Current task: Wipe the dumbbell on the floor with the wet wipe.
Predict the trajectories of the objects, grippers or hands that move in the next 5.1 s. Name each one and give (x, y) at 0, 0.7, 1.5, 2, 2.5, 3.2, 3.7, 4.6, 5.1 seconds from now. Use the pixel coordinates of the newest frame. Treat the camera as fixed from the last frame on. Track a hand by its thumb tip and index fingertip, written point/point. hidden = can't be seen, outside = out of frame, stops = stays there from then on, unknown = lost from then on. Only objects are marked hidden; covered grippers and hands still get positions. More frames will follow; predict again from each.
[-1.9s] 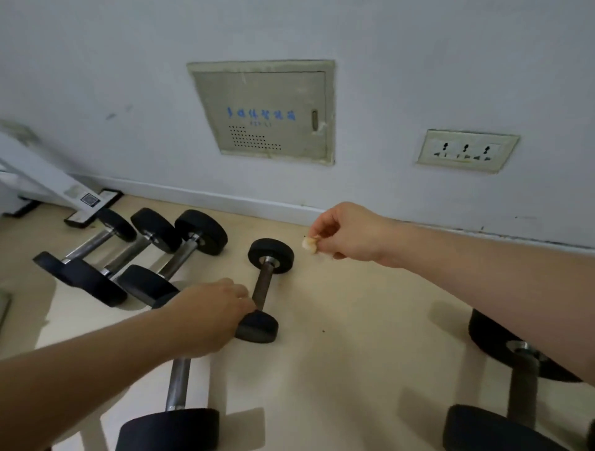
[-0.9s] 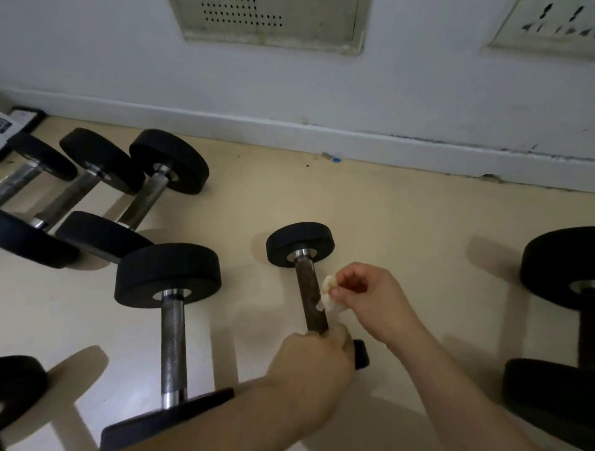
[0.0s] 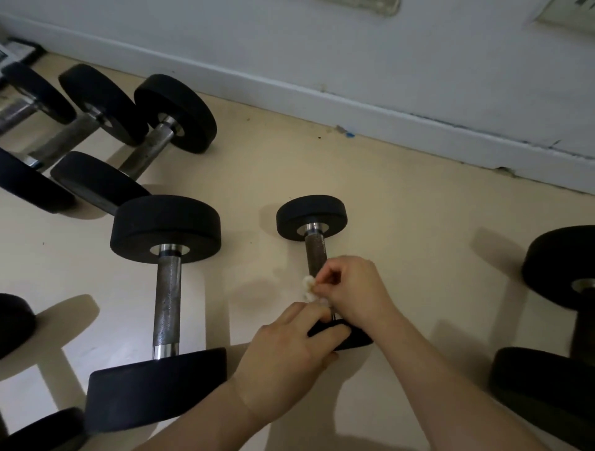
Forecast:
stained white wet wipe: (311, 288) (328, 276) (328, 248) (339, 252) (341, 259) (343, 267) (334, 292) (350, 252) (355, 259)
small black dumbbell: (320, 272) (337, 272) (337, 272) (337, 272) (337, 272) (337, 272) (337, 272) (337, 272) (377, 268)
left hand: (334, 358)/(346, 331) (317, 272)/(302, 261) (323, 243)/(319, 252) (337, 234)/(327, 251) (341, 243)/(329, 266) (338, 246)/(326, 255) (323, 286)/(323, 279) (340, 262)/(351, 254) (339, 259)/(352, 239)
right hand: (312, 284)/(316, 285) (338, 288)/(339, 278) (331, 250)/(331, 250) (341, 257)/(333, 258) (348, 261)/(334, 264) (341, 276)/(345, 278) (333, 283)/(341, 284) (342, 250)/(343, 253) (365, 239)/(370, 252)

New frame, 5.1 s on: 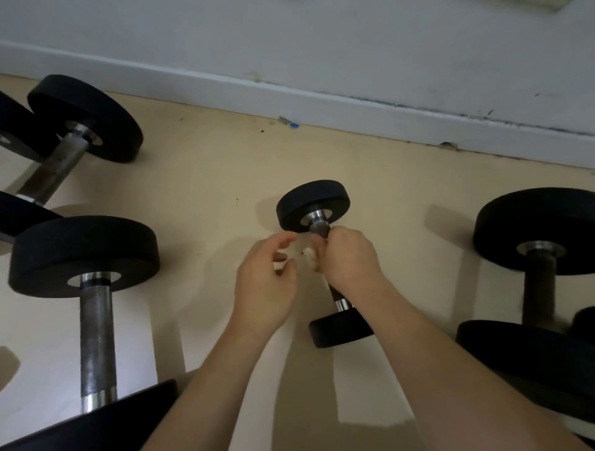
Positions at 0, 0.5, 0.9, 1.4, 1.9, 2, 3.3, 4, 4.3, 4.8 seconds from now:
stained white wet wipe: (311, 256) (316, 224) (345, 227) (369, 236) (335, 231) (340, 269) (310, 308) (308, 263) (301, 253) (338, 291)
small black dumbbell: (330, 263) (339, 259) (361, 253) (382, 248) (352, 256) (339, 259) (300, 271) (309, 268) (315, 266) (333, 260)
left hand: (291, 259)/(301, 236) (375, 334)/(371, 297) (394, 336)/(394, 292) (415, 319)/(417, 294) (343, 346)/(362, 306) (325, 347)/(346, 317) (333, 358)/(317, 325) (349, 348)/(337, 310) (359, 344)/(349, 301) (374, 339)/(365, 299)
right hand: (317, 234)/(326, 246) (319, 233)/(317, 231) (344, 225)/(340, 226) (366, 236)/(361, 237) (343, 229)/(341, 227) (347, 267)/(344, 264) (305, 309)/(306, 308) (311, 260)/(318, 270) (313, 253)/(308, 254) (337, 291)/(340, 292)

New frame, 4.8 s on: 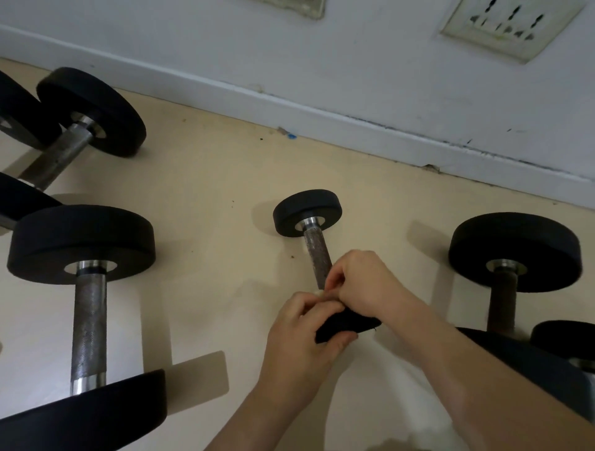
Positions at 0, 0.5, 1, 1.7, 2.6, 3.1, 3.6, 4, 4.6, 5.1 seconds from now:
stained white wet wipe: (324, 293) (357, 240) (403, 221) (341, 171) (119, 333) (150, 339) (137, 338) (141, 328) (164, 284) (171, 282)
small black dumbbell: (322, 263) (361, 255) (394, 251) (409, 245) stops
thick black dumbbell: (90, 324) (90, 324) (90, 324) (90, 324) (26, 353) (55, 335) stops
left hand: (355, 336)/(349, 300) (395, 327)/(392, 286) (423, 328)/(438, 295) (291, 166)/(299, 184) (106, 449)/(81, 376) (97, 357)/(103, 343) (106, 326)/(109, 320) (115, 315)/(106, 318) (158, 264)/(158, 279) (172, 266)/(162, 277)
right hand: (323, 292)/(326, 293) (364, 247)/(364, 249) (423, 225)/(416, 226) (341, 170)/(344, 138) (119, 333)/(129, 327) (139, 324)/(155, 317) (164, 323)/(162, 323) (174, 290)/(189, 269) (166, 261)/(161, 262) (178, 256)/(173, 255)

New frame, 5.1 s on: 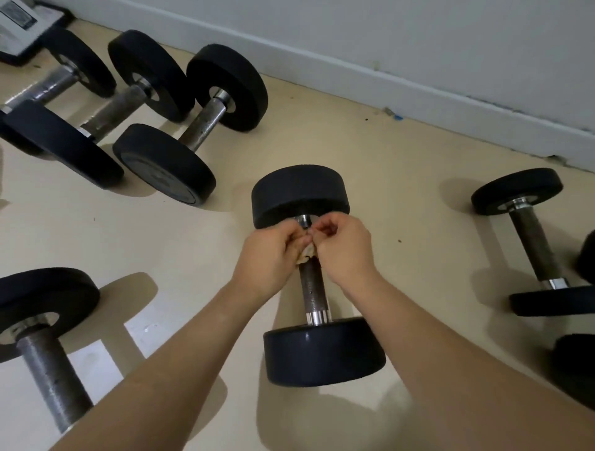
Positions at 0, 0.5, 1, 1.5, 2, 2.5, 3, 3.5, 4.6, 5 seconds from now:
stained white wet wipe: (306, 251) (309, 257) (309, 284) (305, 284) (300, 266) (311, 250) (321, 256) (338, 251) (368, 236) (363, 236)
thick black dumbbell: (311, 272) (311, 272) (301, 278) (312, 269) (312, 269) (312, 269) (312, 269) (312, 269) (369, 258) (385, 259)
left hand: (307, 237)/(300, 245) (308, 244)/(298, 250) (319, 344)/(322, 316) (304, 272)/(297, 275) (299, 252)/(297, 254) (306, 256)/(299, 265) (306, 265)/(315, 254) (335, 269)/(340, 255) (412, 371)/(424, 316) (398, 370)/(406, 320)
right hand: (311, 228)/(308, 227) (312, 236)/(312, 236) (309, 281)/(311, 287) (304, 270)/(301, 260) (305, 254)/(302, 252) (306, 281)/(314, 285) (316, 266)/(318, 250) (339, 242)/(331, 238) (364, 231)/(356, 221) (362, 229)/(354, 230)

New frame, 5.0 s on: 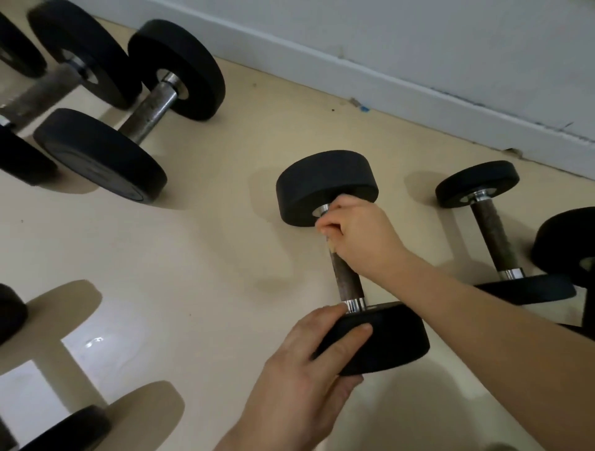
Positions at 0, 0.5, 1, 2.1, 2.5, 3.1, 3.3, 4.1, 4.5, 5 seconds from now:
stained white wet wipe: (326, 232) (357, 251) (364, 220) hidden hidden (371, 198) (377, 182) (420, 236) (429, 200) (421, 194)
thick black dumbbell: (342, 260) (371, 255) (396, 252) (402, 248) (425, 220) (435, 192) (430, 194) (443, 191) (448, 180) (451, 174)
left hand: (360, 374)/(367, 321) (388, 373)/(401, 319) (372, 220)/(393, 183) (371, 192)/(357, 163) (388, 186)/(395, 158) (382, 143)/(388, 128) (384, 141)/(389, 128) (406, 170)/(405, 125) (390, 172)/(413, 136) (382, 198)/(399, 176)
right hand: (326, 226)/(317, 226) (352, 243)/(347, 241) (365, 219)/(359, 211) (368, 247)/(358, 231) (417, 228)/(412, 221) (364, 215)/(358, 210) (382, 181)/(374, 181) (433, 241)/(427, 239) (436, 197)/(432, 198) (390, 191)/(392, 184)

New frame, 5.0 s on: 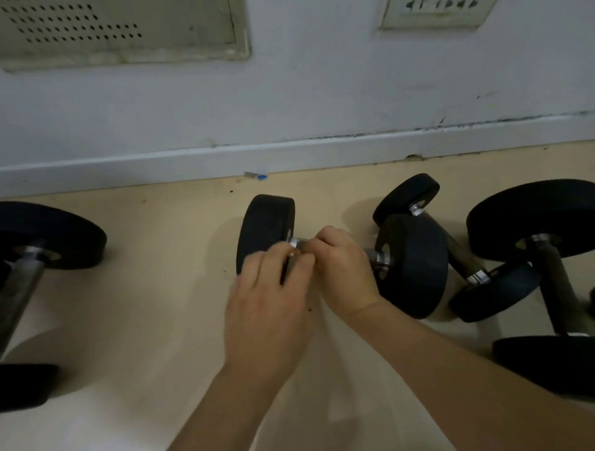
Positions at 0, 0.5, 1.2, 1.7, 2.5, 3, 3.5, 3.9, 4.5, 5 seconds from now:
stained white wet wipe: (336, 258) (327, 254) outside outside outside outside outside outside outside outside
thick black dumbbell: (337, 253) (330, 263) outside stops
left hand: (290, 293)/(300, 258) (238, 355)/(240, 294) outside outside outside outside outside outside outside outside
right hand: (306, 265)/(305, 258) (335, 258)/(331, 260) outside outside outside outside outside outside outside outside

